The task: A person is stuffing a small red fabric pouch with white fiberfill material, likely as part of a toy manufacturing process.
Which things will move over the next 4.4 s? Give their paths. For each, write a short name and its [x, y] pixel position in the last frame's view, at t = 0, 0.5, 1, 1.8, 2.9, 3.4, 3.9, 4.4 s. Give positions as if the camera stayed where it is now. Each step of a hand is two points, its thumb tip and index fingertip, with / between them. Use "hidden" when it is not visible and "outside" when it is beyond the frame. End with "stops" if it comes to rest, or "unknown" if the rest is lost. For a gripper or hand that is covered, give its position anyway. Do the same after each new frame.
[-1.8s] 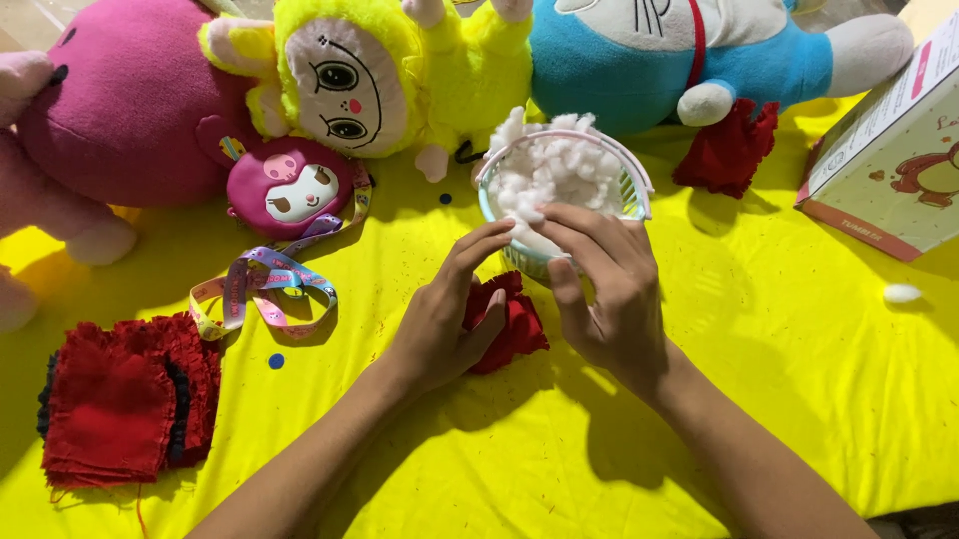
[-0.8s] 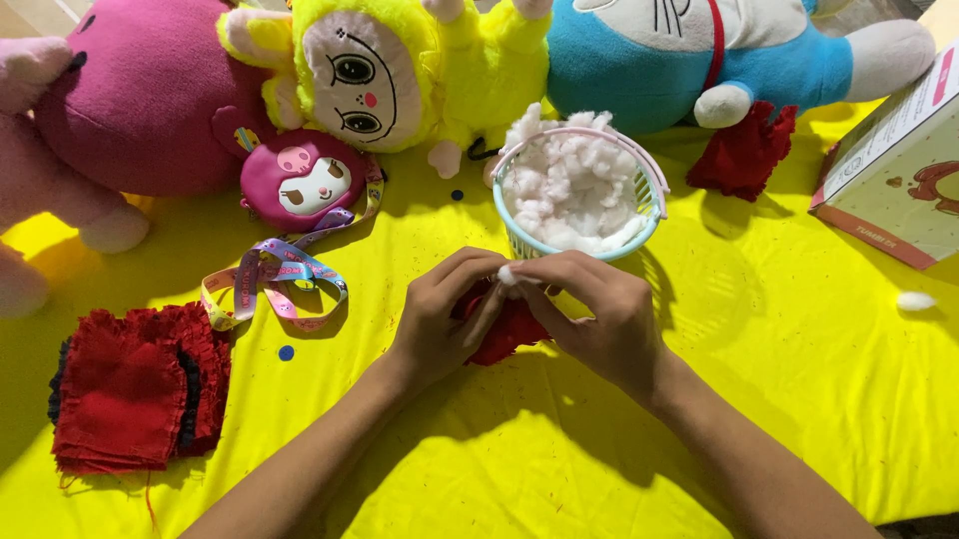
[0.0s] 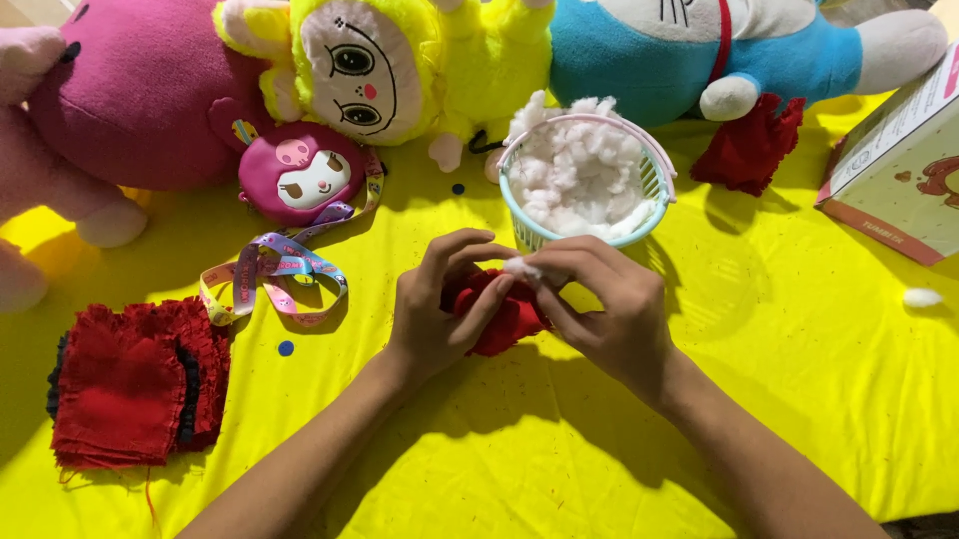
small red fabric pouch: [499, 311] [481, 291] [486, 303] [484, 306] [496, 315] [506, 290] [506, 288] [497, 303]
left hand: [509, 278]/[494, 243] [483, 256]/[486, 248] [494, 261]/[499, 251] [484, 258]/[493, 248] [501, 270]/[504, 245] [490, 262]/[502, 257] [493, 261]/[504, 254] [495, 261]/[505, 265]
right hand: [524, 279]/[518, 261] [522, 283]/[523, 272] [520, 294]/[500, 279] [521, 291]/[498, 282] [493, 337]/[496, 248] [519, 292]/[526, 234] [515, 291]/[537, 239] [490, 328]/[489, 242]

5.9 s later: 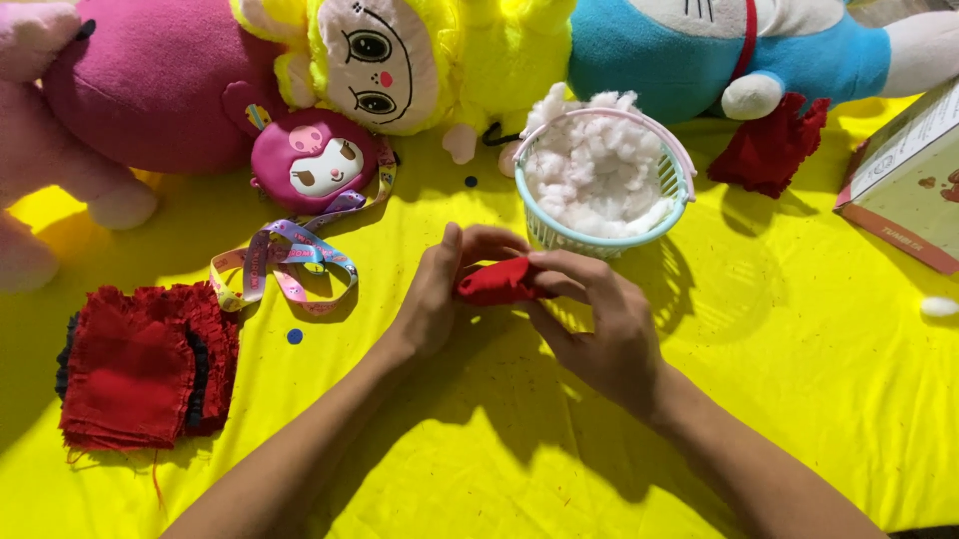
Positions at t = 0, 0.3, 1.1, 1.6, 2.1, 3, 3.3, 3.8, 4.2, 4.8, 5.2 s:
small red fabric pouch: [499, 281] [513, 273] [513, 281] [514, 278] [520, 275] [517, 283] [513, 301] [511, 292] [501, 293] [521, 315] [522, 313]
left hand: [453, 227]/[524, 245] [501, 257]/[505, 218] [508, 256]/[518, 241] [501, 254]/[509, 243] [496, 249]/[500, 240] [506, 260]/[515, 257] [510, 260]/[525, 264] [509, 250]/[525, 251] [494, 237]/[510, 250] [522, 270]/[534, 220] [525, 272]/[538, 211]
right hand: [527, 291]/[533, 247] [544, 279]/[558, 257] [528, 295]/[532, 274] [526, 299]/[527, 279] [510, 307]/[527, 273] [499, 324]/[504, 282] [506, 320]/[503, 318] [497, 315]/[516, 322] [543, 275]/[550, 234] [567, 242]/[552, 215] [569, 233]/[543, 220]

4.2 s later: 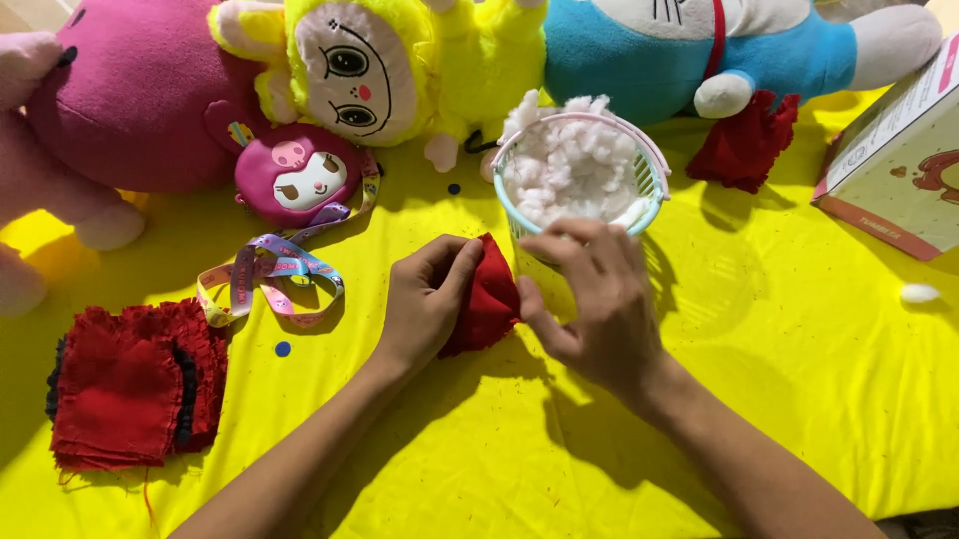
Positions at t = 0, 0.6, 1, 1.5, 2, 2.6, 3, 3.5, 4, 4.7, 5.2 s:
small red fabric pouch: [484, 298] [504, 319] [505, 318] [506, 320] [510, 332] [513, 335] [510, 332] [482, 301] [477, 302] [481, 313] [492, 354]
white fiberfill tuft: hidden hidden [530, 216] [530, 211] [512, 265] [522, 258] [526, 266] [530, 268] [505, 272] hidden hidden
small white fiberfill tuft: hidden hidden hidden hidden hidden hidden hidden [434, 234] [426, 226] [460, 242] [495, 286]
left hand: [475, 243]/[492, 256] [504, 275]/[513, 225] [507, 277]/[515, 217] [507, 275]/[499, 207] [507, 283]/[524, 244] [503, 292]/[508, 257] [501, 283]/[514, 252] [442, 239]/[460, 222] [436, 233]/[456, 224] [456, 246]/[487, 242] [492, 277]/[510, 317]
right hand: [523, 279]/[527, 239] [544, 245]/[530, 220] [543, 237]/[521, 225] [579, 238]/[541, 234] [518, 283]/[539, 259] [531, 271]/[536, 255] [528, 277]/[535, 256] [533, 270]/[538, 252] [513, 283]/[505, 265] [516, 304]/[496, 306] [530, 297]/[493, 302]

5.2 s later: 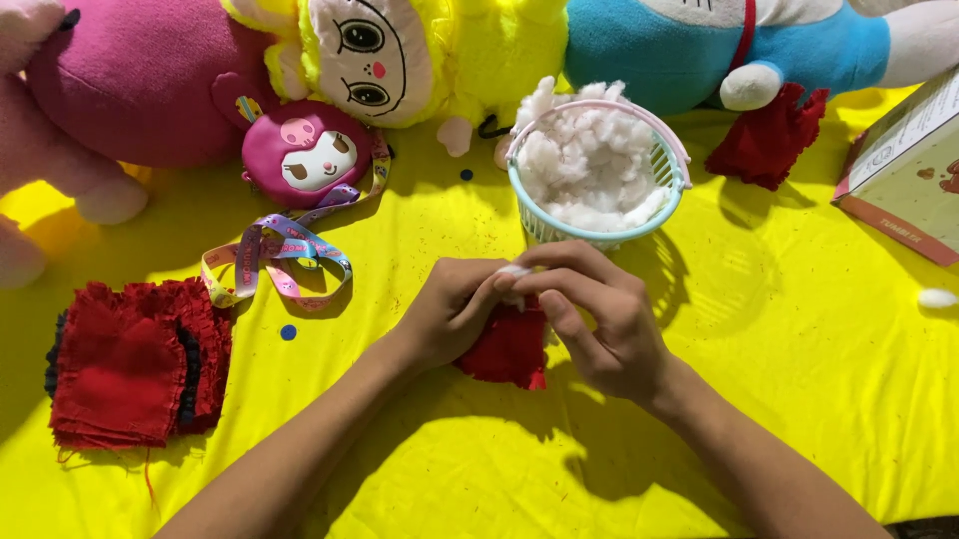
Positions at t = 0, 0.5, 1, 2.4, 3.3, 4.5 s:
small red fabric pouch: [505, 344] [502, 304] [497, 298] [501, 282] [510, 245] [460, 208]
small white fiberfill tuft: [511, 275] [533, 284] hidden hidden hidden hidden
left hand: [508, 266]/[524, 307] [504, 245]/[516, 257] [493, 241]/[508, 251] [475, 237]/[492, 242] [491, 250]/[488, 207] [442, 210]/[445, 192]
right hand: [551, 288]/[510, 292] [548, 276]/[541, 273] [518, 312]/[518, 265] [510, 298]/[518, 238] [516, 287]/[542, 250] [509, 295]/[539, 207]

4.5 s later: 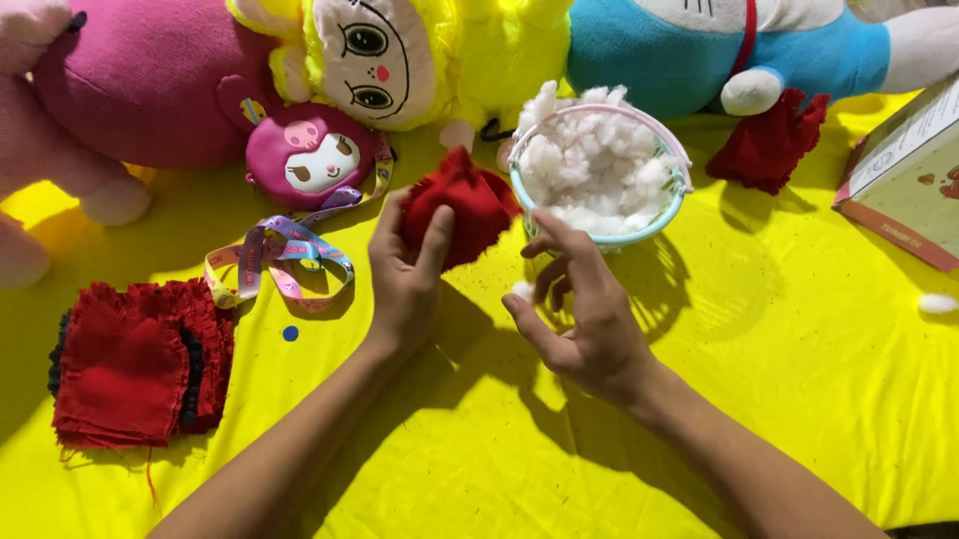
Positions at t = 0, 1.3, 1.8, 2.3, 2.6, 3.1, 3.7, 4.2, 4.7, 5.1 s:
small red fabric pouch: [462, 211] [505, 285] [510, 284] [510, 293] [511, 272] [519, 274] [514, 276] [516, 258] [521, 271] [504, 298]
left hand: [444, 213]/[447, 195] [536, 289]/[533, 253] [526, 294]/[530, 258] [527, 306]/[534, 274] [531, 302]/[530, 252] [521, 298]/[526, 243] [533, 300]/[533, 255] [519, 278]/[510, 236] [514, 280]/[514, 261] [493, 244]/[506, 254]
right hand: [510, 298]/[541, 210] [526, 291]/[530, 291] [521, 305]/[525, 279] [512, 327]/[522, 303] [528, 282]/[529, 279] [518, 300]/[537, 286] [518, 287]/[520, 279] [538, 282]/[541, 260] [526, 295]/[530, 261] [514, 303]/[510, 277]

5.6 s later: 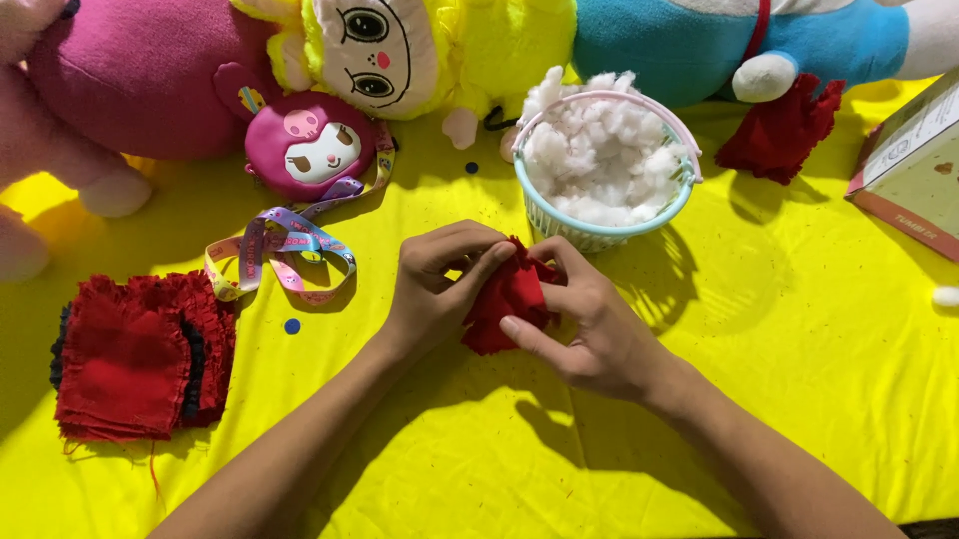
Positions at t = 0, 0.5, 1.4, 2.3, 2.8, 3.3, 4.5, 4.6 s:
small red fabric pouch: [508, 299] [516, 311] [510, 313] [512, 288] [532, 283] [530, 263] [493, 242] [491, 235]
left hand: [507, 243]/[518, 246] [527, 259]/[535, 260] [512, 244]/[519, 253] [492, 234]/[504, 242] [539, 312]/[543, 239] [537, 298]/[537, 238] [500, 240]/[498, 227] [492, 230]/[495, 217]
right hand: [504, 318]/[521, 323] [495, 325]/[523, 330] [486, 355]/[502, 312] [493, 312]/[514, 269] [515, 302]/[545, 260] [526, 287]/[549, 260] [537, 279]/[551, 238] [540, 260]/[562, 199]

